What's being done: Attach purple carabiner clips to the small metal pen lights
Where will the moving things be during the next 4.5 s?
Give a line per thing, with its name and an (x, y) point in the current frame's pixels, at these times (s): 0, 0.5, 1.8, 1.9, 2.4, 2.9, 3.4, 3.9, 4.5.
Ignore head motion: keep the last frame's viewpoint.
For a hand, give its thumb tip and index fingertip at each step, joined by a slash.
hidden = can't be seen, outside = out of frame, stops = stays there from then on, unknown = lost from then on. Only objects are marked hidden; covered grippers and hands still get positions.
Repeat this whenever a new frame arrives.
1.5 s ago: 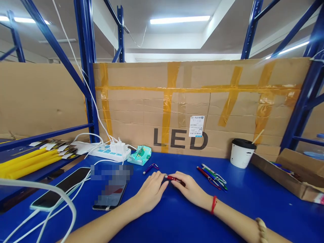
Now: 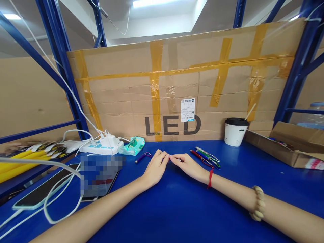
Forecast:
red metal pen light: (176, 158) (174, 160) (173, 163) (173, 163) (173, 164) (173, 165) (173, 165) (173, 164) (174, 161)
left hand: (168, 154)/(168, 162) (162, 149)/(166, 156) (166, 152)/(172, 162) (167, 152)/(171, 163) (168, 153)/(172, 163) (169, 153)/(171, 165) (169, 153)/(172, 165) (169, 153)/(172, 164) (172, 159)/(173, 160)
right hand: (170, 155)/(168, 165) (169, 161)/(166, 163) (167, 164)/(165, 167) (167, 164)/(165, 167) (166, 165)/(164, 168) (167, 165)/(163, 166) (167, 167)/(165, 169) (168, 165)/(163, 166) (171, 162)/(166, 161)

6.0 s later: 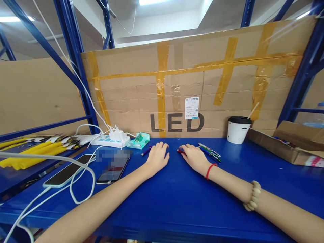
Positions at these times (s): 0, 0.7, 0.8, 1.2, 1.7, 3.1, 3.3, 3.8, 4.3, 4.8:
red metal pen light: (182, 151) (177, 155) (178, 155) (177, 155) (176, 157) (175, 156) (176, 157) (180, 157) (177, 158) (177, 158)
left hand: (167, 152)/(168, 149) (171, 150)/(170, 156) (172, 151)/(171, 156) (154, 151)/(157, 147) (162, 147)/(163, 148) (170, 148)/(168, 159) (170, 146)/(170, 150) (178, 153)/(178, 154) (174, 148)/(171, 158) (167, 143)/(170, 157)
right hand: (182, 152)/(181, 149) (172, 156)/(172, 157) (172, 155)/(174, 159) (175, 155)/(176, 155) (173, 158)/(172, 157) (171, 156)/(172, 161) (171, 157)/(170, 160) (170, 160)/(172, 164) (170, 160)/(170, 161) (170, 160)/(169, 162)

